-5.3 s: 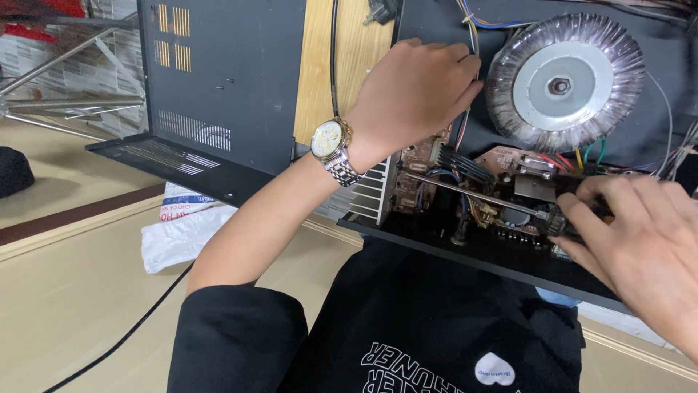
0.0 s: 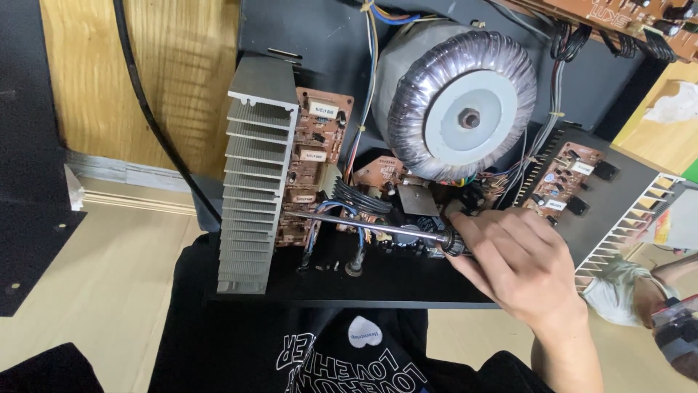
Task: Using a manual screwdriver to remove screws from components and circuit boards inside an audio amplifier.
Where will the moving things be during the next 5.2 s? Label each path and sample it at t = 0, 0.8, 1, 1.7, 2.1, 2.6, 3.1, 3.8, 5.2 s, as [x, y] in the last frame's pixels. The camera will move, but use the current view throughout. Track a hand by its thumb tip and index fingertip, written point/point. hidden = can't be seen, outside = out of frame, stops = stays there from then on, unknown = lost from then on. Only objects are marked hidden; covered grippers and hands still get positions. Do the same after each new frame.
screwdriver with orange and black handle: [438, 238] [430, 235] [427, 234] [395, 228] [397, 223] [400, 220] [408, 223] [401, 222] [402, 200]
right hand: [452, 244]/[458, 216] [446, 247]/[458, 217] [441, 254]/[449, 209] [415, 243]/[422, 208] [428, 255]/[442, 211] [436, 245]/[450, 211] [426, 251]/[439, 215] [428, 255]/[437, 218] [429, 233]/[450, 193]

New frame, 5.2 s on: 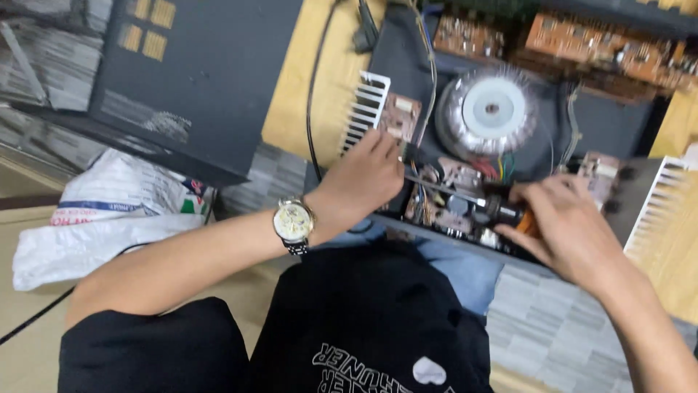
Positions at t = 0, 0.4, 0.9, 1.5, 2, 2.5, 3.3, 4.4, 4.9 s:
screwdriver with orange and black handle: [477, 203] [479, 199] [489, 193] [493, 200] [511, 189] [511, 185] [510, 181] [503, 201] [504, 201]
left hand: [389, 167]/[384, 161] [390, 159]/[389, 160] [388, 166]/[387, 163] [393, 166]/[391, 161] [402, 164]/[400, 161] [403, 162]/[400, 161] [412, 154]/[409, 153] [403, 151]/[407, 156] [400, 152]/[409, 155]
right hand: [502, 231]/[517, 197] [508, 217]/[511, 189] [509, 223]/[528, 187] [509, 235]/[532, 198] [521, 221]/[541, 193] [523, 219]/[543, 186] [530, 215]/[550, 182] [526, 237]/[537, 212] [527, 241]/[536, 202]

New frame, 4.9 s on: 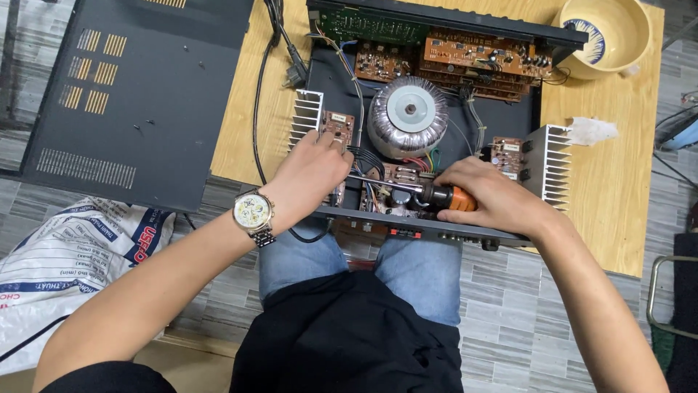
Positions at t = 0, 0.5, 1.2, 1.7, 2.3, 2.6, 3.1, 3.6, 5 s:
left hand: [332, 157]/[339, 160] [331, 160]/[335, 166] [332, 167]/[330, 167] [331, 170]/[328, 168] [326, 165]/[332, 156] [331, 171]/[327, 170] [331, 163]/[329, 159] [335, 170]/[329, 170] [334, 184]/[335, 172]

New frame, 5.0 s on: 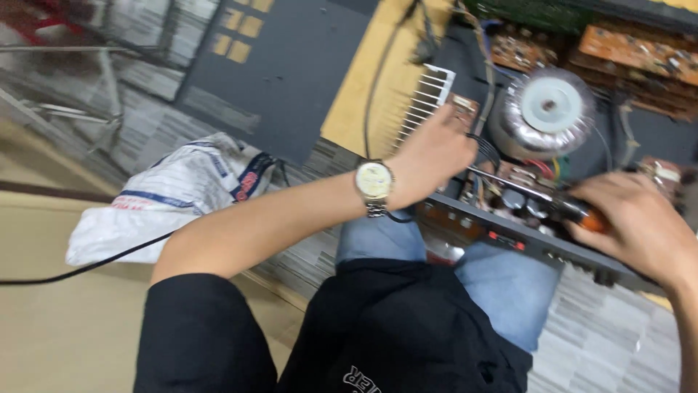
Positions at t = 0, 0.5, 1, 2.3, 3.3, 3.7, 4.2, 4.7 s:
screwdriver with orange and black handle: [549, 200] [595, 195] [643, 190] [636, 191] [633, 190] [633, 193] stops
left hand: [446, 167]/[451, 155] [449, 138]/[447, 158] [452, 153]/[448, 155] [442, 152]/[443, 150] [449, 149]/[444, 150] [446, 147]/[442, 148] [447, 148]/[444, 148] [439, 132]/[446, 125]

